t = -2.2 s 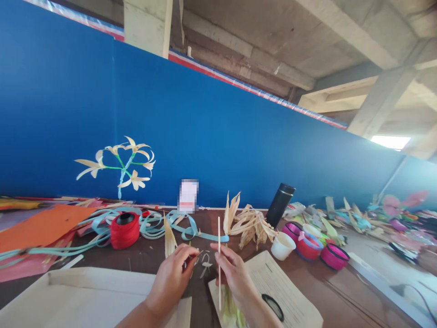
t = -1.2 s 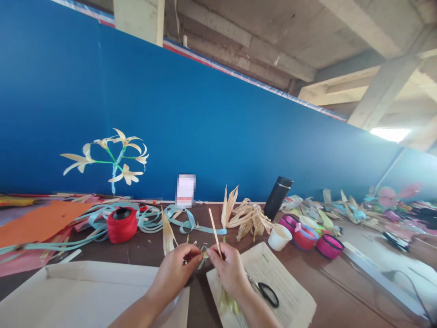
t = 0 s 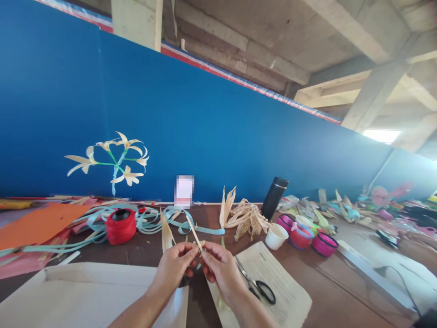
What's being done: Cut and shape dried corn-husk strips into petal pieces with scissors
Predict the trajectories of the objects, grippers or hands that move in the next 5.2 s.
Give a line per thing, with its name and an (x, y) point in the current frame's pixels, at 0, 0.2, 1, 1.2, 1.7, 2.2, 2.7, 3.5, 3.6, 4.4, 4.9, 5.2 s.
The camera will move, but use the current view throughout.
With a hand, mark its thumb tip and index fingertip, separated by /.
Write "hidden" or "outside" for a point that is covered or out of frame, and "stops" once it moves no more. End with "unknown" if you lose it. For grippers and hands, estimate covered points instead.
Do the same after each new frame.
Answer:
thin wooden stick: (201, 248) (201, 249) (196, 246) (195, 246) (195, 245) (195, 246) (196, 245) (195, 243) (195, 243) (212, 241) (201, 248) (201, 249)
left hand: (199, 246)/(199, 251) (199, 247)/(199, 252) (199, 249)/(196, 258) (198, 249)/(194, 259) (198, 249)/(194, 257) (198, 249)/(195, 258) (199, 247)/(195, 257) (198, 248)/(194, 257) (198, 248)/(194, 257) (198, 247)/(197, 252) stops
right hand: (203, 251)/(200, 246) (204, 252)/(200, 246) (208, 261)/(197, 244) (209, 263)/(197, 243) (210, 265)/(198, 242) (208, 265)/(198, 243) (207, 257)/(197, 244) (209, 265)/(197, 242) (209, 265)/(197, 242) (219, 247)/(214, 232) (206, 251)/(204, 240) (203, 252)/(200, 245)

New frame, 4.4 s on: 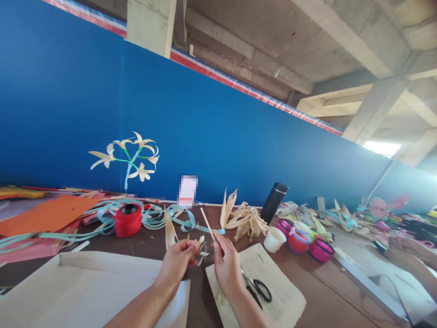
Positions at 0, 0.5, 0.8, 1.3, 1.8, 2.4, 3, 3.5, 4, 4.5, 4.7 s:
thin wooden stick: (214, 239) (203, 245) (203, 246) (202, 240) (213, 239) (219, 242) stops
small corn-husk petal piece: (201, 241) (202, 239) (203, 241) (202, 244) (201, 239) (196, 242) (190, 246) (190, 246) (199, 246) (197, 242) (201, 241)
left hand: (200, 243)/(199, 248) (200, 242)/(199, 245) (201, 245)/(202, 247) (200, 247)/(199, 252) (200, 242)/(199, 246) (197, 247)/(200, 249) (187, 245)/(190, 246) (188, 245)/(191, 246) (196, 247)/(199, 242) (194, 243)/(196, 246) (197, 242)/(198, 243)
right hand: (220, 245)/(215, 231) (208, 247)/(206, 238) (206, 248)/(202, 241) (213, 249)/(207, 238) (214, 242)/(210, 241) (213, 248)/(213, 255) (214, 252)/(213, 255) (213, 253)/(214, 256) (207, 249)/(209, 258) (210, 246)/(208, 243) (207, 247)/(207, 239)

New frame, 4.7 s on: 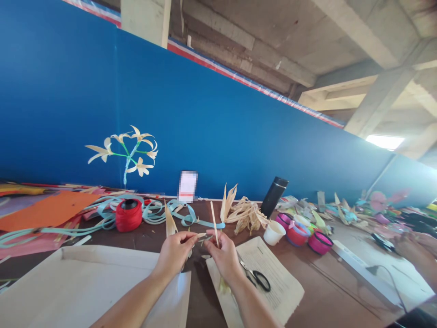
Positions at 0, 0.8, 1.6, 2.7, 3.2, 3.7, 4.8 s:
left hand: (197, 235)/(198, 237) (203, 243)/(203, 243) (202, 240)/(201, 244) (204, 241)/(203, 240) (205, 240)/(203, 240) (205, 241)/(204, 240) (203, 238)/(202, 242)
right hand: (207, 241)/(208, 233) (211, 239)/(210, 243) (211, 239)/(208, 240) (208, 243)/(207, 249) (207, 242)/(204, 245) (208, 242)/(205, 246) (205, 243)/(205, 249)

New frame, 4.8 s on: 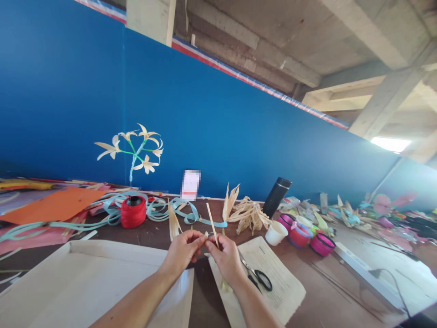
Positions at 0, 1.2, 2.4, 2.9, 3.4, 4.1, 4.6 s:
thin wooden stick: (215, 236) (213, 239) (214, 252) stops
small corn-husk petal piece: (206, 235) (200, 232) (199, 233) (200, 232) (199, 233) (197, 232) (196, 230)
black-handled scissors: (254, 274) (254, 274) (255, 276) (238, 245) (231, 246) (223, 248) (211, 250)
left hand: (206, 236)/(205, 240) (202, 234)/(200, 235) (201, 232)/(200, 237) (201, 232)/(200, 236) (201, 232)/(198, 235) (200, 231)/(196, 234) (197, 227)/(197, 234)
right hand: (208, 241)/(208, 247) (217, 244)/(212, 238) (268, 289)/(255, 264) (235, 249)/(233, 237) unknown

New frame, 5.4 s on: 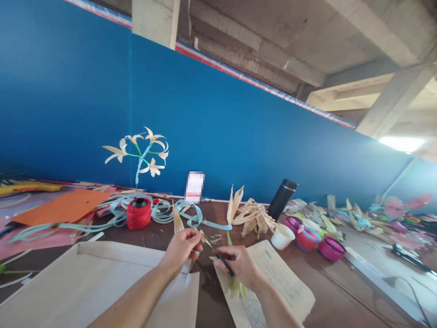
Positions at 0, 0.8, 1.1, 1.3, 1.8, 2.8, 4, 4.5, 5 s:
black-handled scissors: (218, 255) (221, 257) (221, 258) (223, 254) (224, 257) (223, 260) (239, 254) (239, 254) (234, 251)
right hand: (215, 262)/(215, 264) (218, 262)/(220, 271) (217, 262)/(217, 269) (219, 259)/(218, 261) (222, 264)/(219, 265) (221, 263)/(216, 263) (241, 263)/(240, 260) (245, 261)/(244, 256) (234, 249)/(233, 254)

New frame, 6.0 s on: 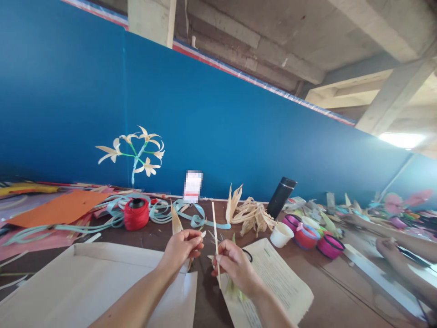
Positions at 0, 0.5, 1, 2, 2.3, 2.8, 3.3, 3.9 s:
thin wooden stick: (216, 244) (206, 245) (206, 243) (206, 243) (205, 241) (204, 241) (219, 238) (209, 244)
small corn-husk petal piece: (203, 234) (206, 238) (208, 239) (208, 242) (206, 243) (206, 243) (207, 239) (209, 241)
left hand: (204, 237)/(202, 235) (208, 241)/(206, 238) (209, 241)/(205, 240) (210, 243)/(207, 249) (210, 244)/(206, 249) (209, 244)/(205, 249) (210, 239)/(206, 245) (209, 243)/(207, 246)
right hand: (217, 256)/(219, 257) (214, 249)/(215, 261) (211, 248)/(206, 240) (213, 249)/(207, 241) (217, 254)/(208, 241) (219, 258)/(208, 239) (227, 245)/(226, 226) (214, 250)/(209, 242)

